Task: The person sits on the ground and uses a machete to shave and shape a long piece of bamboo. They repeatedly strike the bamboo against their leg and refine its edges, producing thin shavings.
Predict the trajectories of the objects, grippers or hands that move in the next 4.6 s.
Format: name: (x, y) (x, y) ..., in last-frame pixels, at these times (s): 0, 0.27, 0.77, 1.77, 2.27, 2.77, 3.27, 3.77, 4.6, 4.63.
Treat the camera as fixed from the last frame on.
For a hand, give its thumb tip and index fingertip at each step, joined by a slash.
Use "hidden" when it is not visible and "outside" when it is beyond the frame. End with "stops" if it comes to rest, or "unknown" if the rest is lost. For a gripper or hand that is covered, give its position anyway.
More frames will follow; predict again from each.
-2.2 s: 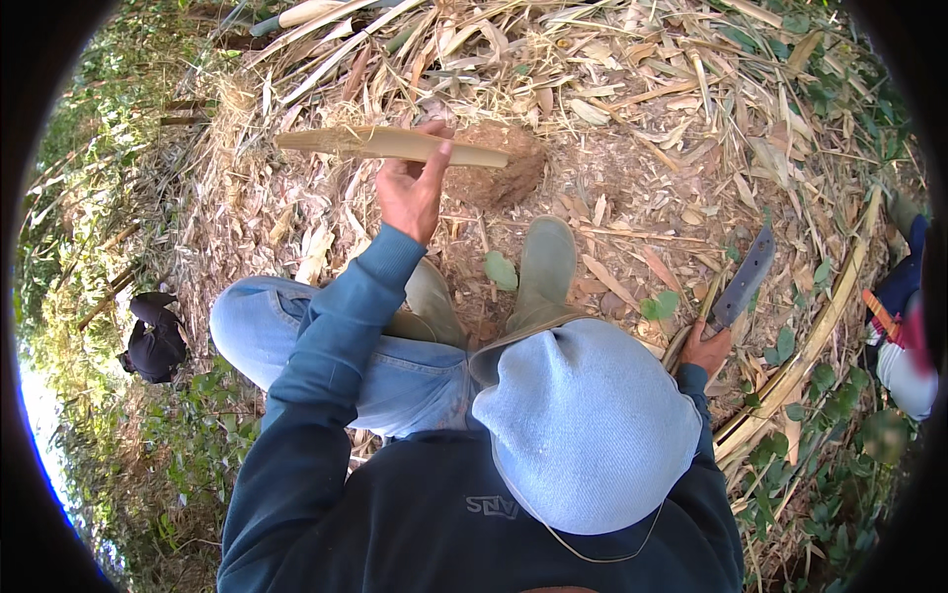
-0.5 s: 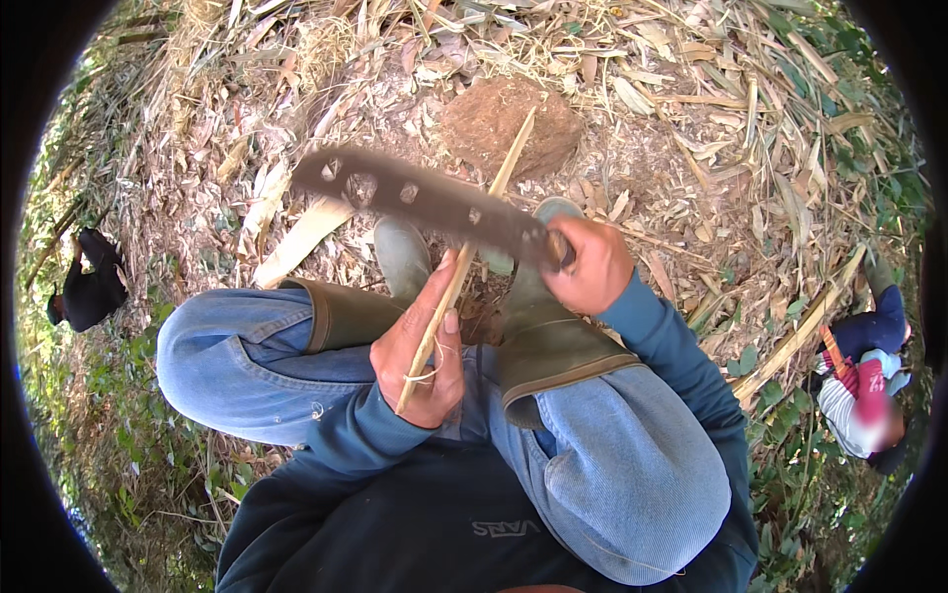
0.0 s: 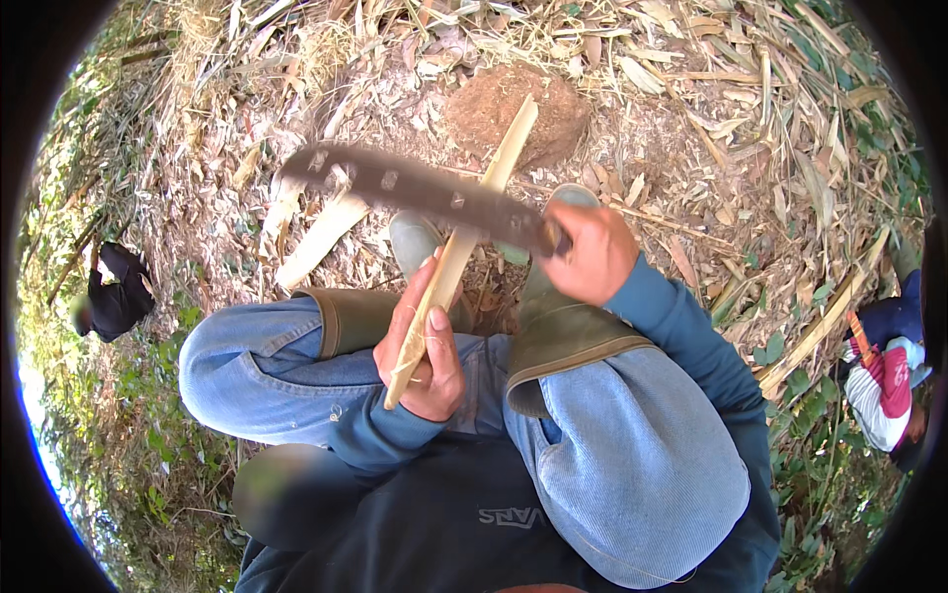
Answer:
flat tapered bamboo strip: (462, 248) (468, 244) (447, 240) (451, 223) (390, 240) (407, 282) (401, 272) (394, 267) (388, 278) (386, 281)
machete with holes in the blade: (436, 197) (480, 126) (420, 205) (461, 139) (549, 99) (429, 159) (436, 155) (457, 155) (477, 126) (480, 134)
left hand: (434, 310)/(419, 262) (436, 316)/(424, 264) (405, 293)/(396, 247) (413, 275)/(406, 259) (327, 290)/(332, 274) (370, 339)/(370, 318) (360, 344)/(358, 321) (335, 344)/(339, 323) stops
right hand: (543, 241)/(556, 225) (551, 202)/(564, 192) (534, 234)/(548, 222) (548, 214)/(561, 209) (583, 192)/(594, 185) (526, 226)/(538, 214) (528, 224)/(541, 216) (531, 219)/(546, 216) (535, 199)/(551, 197) (537, 202)/(553, 200)

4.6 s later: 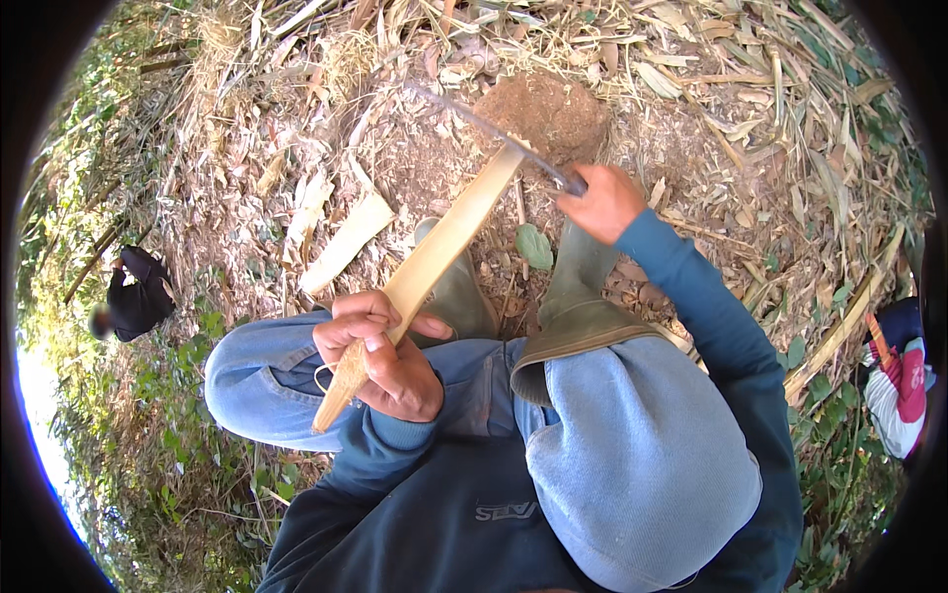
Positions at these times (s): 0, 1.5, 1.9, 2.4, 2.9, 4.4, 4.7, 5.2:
flat tapered bamboo strip: (415, 276) (413, 264) (406, 255) (394, 261) (399, 245) (389, 234) stops
machete with holes in the blade: (504, 138) (474, 170) (476, 173) (512, 140) (469, 155) (467, 155) (488, 140) (434, 226)
left hand: (365, 335)/(363, 320) (345, 330)/(348, 308) (329, 321)/(335, 300) (319, 313)/(321, 293) (320, 309)/(324, 288) (302, 298)/(322, 273) stops
right hand: (561, 204)/(576, 202) (555, 225)/(568, 217) (563, 215)/(574, 209) (574, 199)/(587, 194) (544, 225)/(556, 216) (547, 217)/(564, 209) (557, 202)/(570, 196) (547, 254)/(558, 242)

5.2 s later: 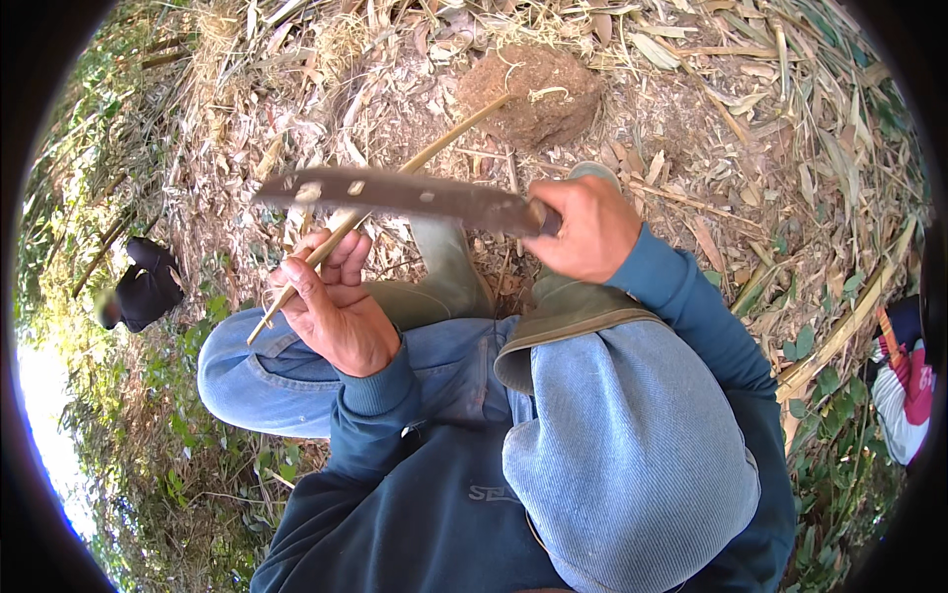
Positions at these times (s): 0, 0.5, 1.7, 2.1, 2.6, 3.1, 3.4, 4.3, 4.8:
flat tapered bamboo strip: (369, 206) (370, 208) (381, 222) (382, 224) (405, 237) (407, 227) (450, 252) stops
machete with holes in the blade: (416, 197) (474, 123) (478, 129) (484, 145) (470, 184) (548, 114) (440, 225) (511, 128) (450, 250)
left hand: (284, 271)/(301, 249) (291, 277)/(311, 247) (320, 285)/(319, 270) (325, 291)/(321, 276) (376, 316)/(360, 302) (369, 307)/(359, 290) (441, 340)/(434, 335) (452, 364)/(453, 343) (451, 350)/(450, 339)
right hand: (534, 225)/(547, 213) (555, 188)/(569, 182) (560, 191)/(576, 186) (570, 204)/(581, 193) (581, 216)/(590, 203) (597, 190)/(606, 183) (574, 235)/(581, 215) (589, 188)/(601, 179) (572, 233)/(582, 219)

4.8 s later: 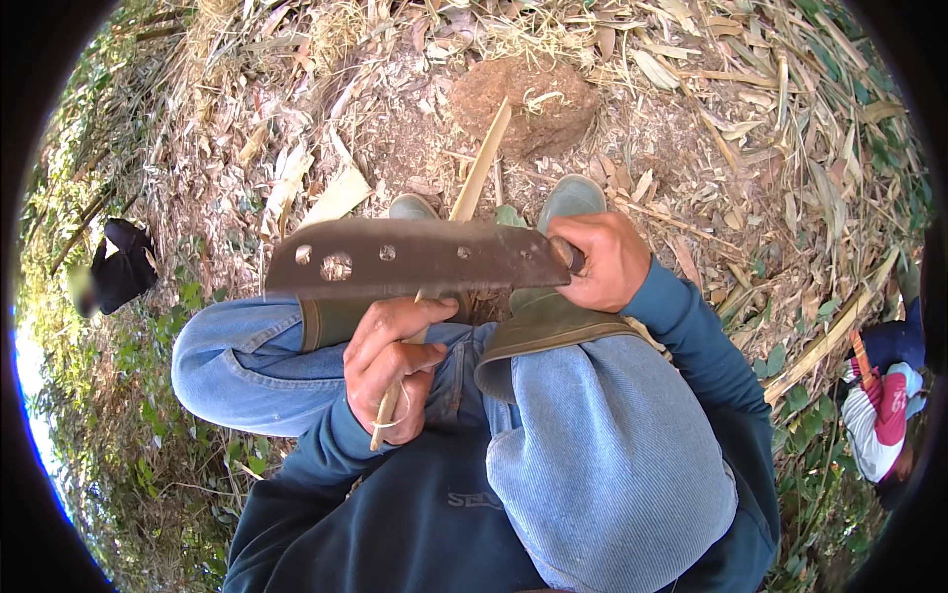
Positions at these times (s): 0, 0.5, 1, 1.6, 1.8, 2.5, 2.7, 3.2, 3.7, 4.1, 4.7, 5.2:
flat tapered bamboo strip: (440, 262) (438, 254) (442, 258) (448, 256) (450, 262) (454, 265) (449, 266) (436, 256) (425, 251) (412, 249) (414, 248) (415, 239)
machete with holes in the blade: (432, 258) (487, 129) (467, 155) (482, 151) (489, 140) (467, 195) (503, 140) (418, 254) (466, 154) (436, 172) (446, 158) (495, 92)
left hand: (432, 362)/(432, 353) (429, 362)/(425, 355) (426, 360)/(427, 353) (442, 365)/(434, 358) (442, 372)/(437, 364) (433, 387)/(427, 374) (433, 382)/(425, 371) (427, 373)/(419, 370) (420, 354)/(409, 356) (398, 337)/(399, 345) (391, 333)/(399, 340) (389, 331)/(393, 334)
right hand: (557, 249)/(567, 235) (557, 208)/(569, 198) (558, 203)/(570, 194) (575, 208)/(579, 194) (572, 195)/(579, 184) (573, 224)/(575, 210) (576, 209)/(583, 194) (554, 261)/(562, 242) (544, 217)/(558, 208) (544, 210)/(551, 199) (542, 203)/(559, 197) (552, 160)/(565, 158)

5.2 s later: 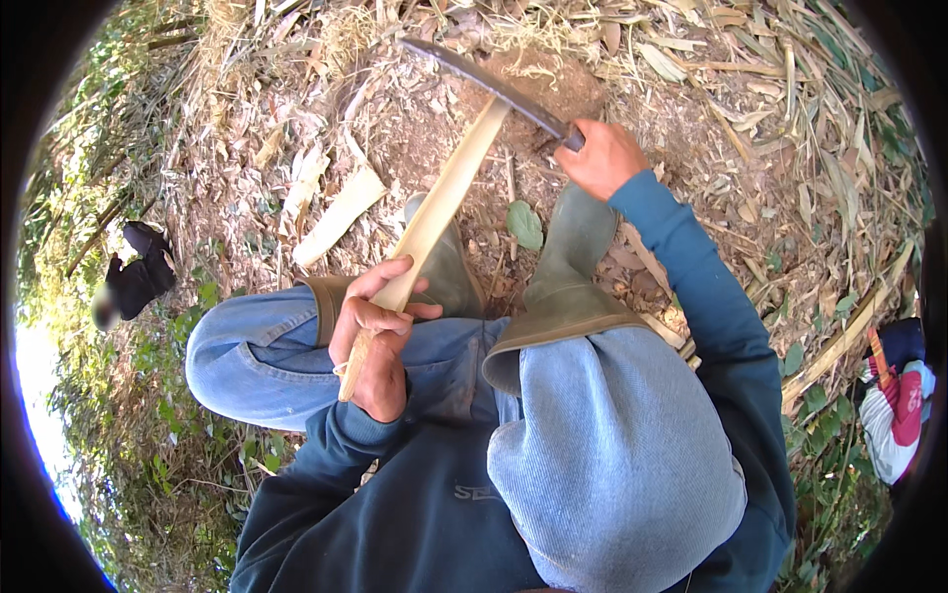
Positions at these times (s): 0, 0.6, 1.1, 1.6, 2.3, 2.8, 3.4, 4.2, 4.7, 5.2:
flat tapered bamboo strip: (422, 233) (427, 231) (419, 234) (414, 237) outside (338, 13) outside hidden hidden hidden
machete with holes in the blade: (501, 90) (440, 168) (470, 123) (509, 91) (663, 208) (671, 197) (656, 202) (670, 173) (812, 100) outside
left hand: (397, 322)/(401, 325) (395, 324)/(399, 324) (391, 322)/(394, 319) (382, 316)/(388, 308) unknown
right hand: (559, 155)/(573, 153) (541, 193)/(554, 189) (552, 170)/(564, 168) (571, 158)/(585, 158) (645, 254)/(664, 253) (649, 247)/(651, 246) (628, 253)/(650, 259) (620, 237)/(637, 240) (758, 179)/(776, 182) outside

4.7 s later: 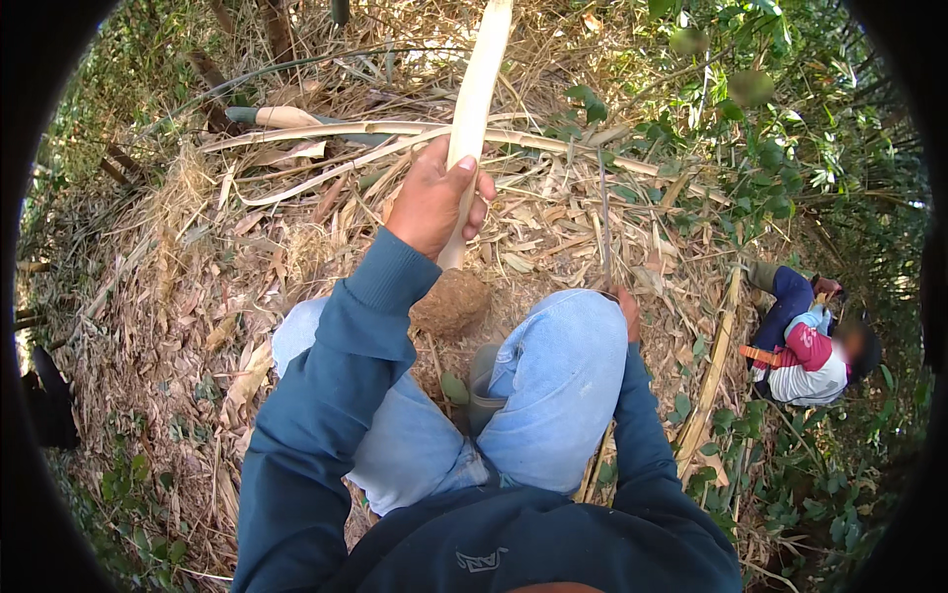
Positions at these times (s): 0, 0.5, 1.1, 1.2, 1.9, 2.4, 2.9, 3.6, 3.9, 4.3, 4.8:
flat tapered bamboo strip: (467, 141) (484, 140) (486, 134) (492, 138) (500, 185) (481, 177) (466, 176) (486, 191) (480, 185) (461, 176) (470, 179)
machete with holes in the blade: (606, 245) (458, 177) (447, 152) (450, 150) (524, 87) (517, 104) (455, 140) (503, 113) (515, 110) (481, 102) (488, 114)
left hand: (476, 155)/(488, 150) (478, 199)/(492, 198) (477, 193)/(483, 204) (479, 192)/(485, 199) (487, 220)/(490, 234) (473, 213)/(480, 226) (462, 198)/(470, 217) (478, 216)/(479, 238) (472, 198)/(477, 225) (457, 185)/(464, 220) (468, 195)/(465, 230)
right hand: (589, 301)/(600, 299) (543, 222)/(560, 211) (535, 197)/(549, 189) (534, 189)/(548, 181) (549, 154)/(563, 157) (549, 171)/(560, 172) (523, 189)/(538, 182) (552, 165)/(568, 161) (552, 174)/(562, 174) (523, 173)/(534, 167) (542, 168)/(554, 161)

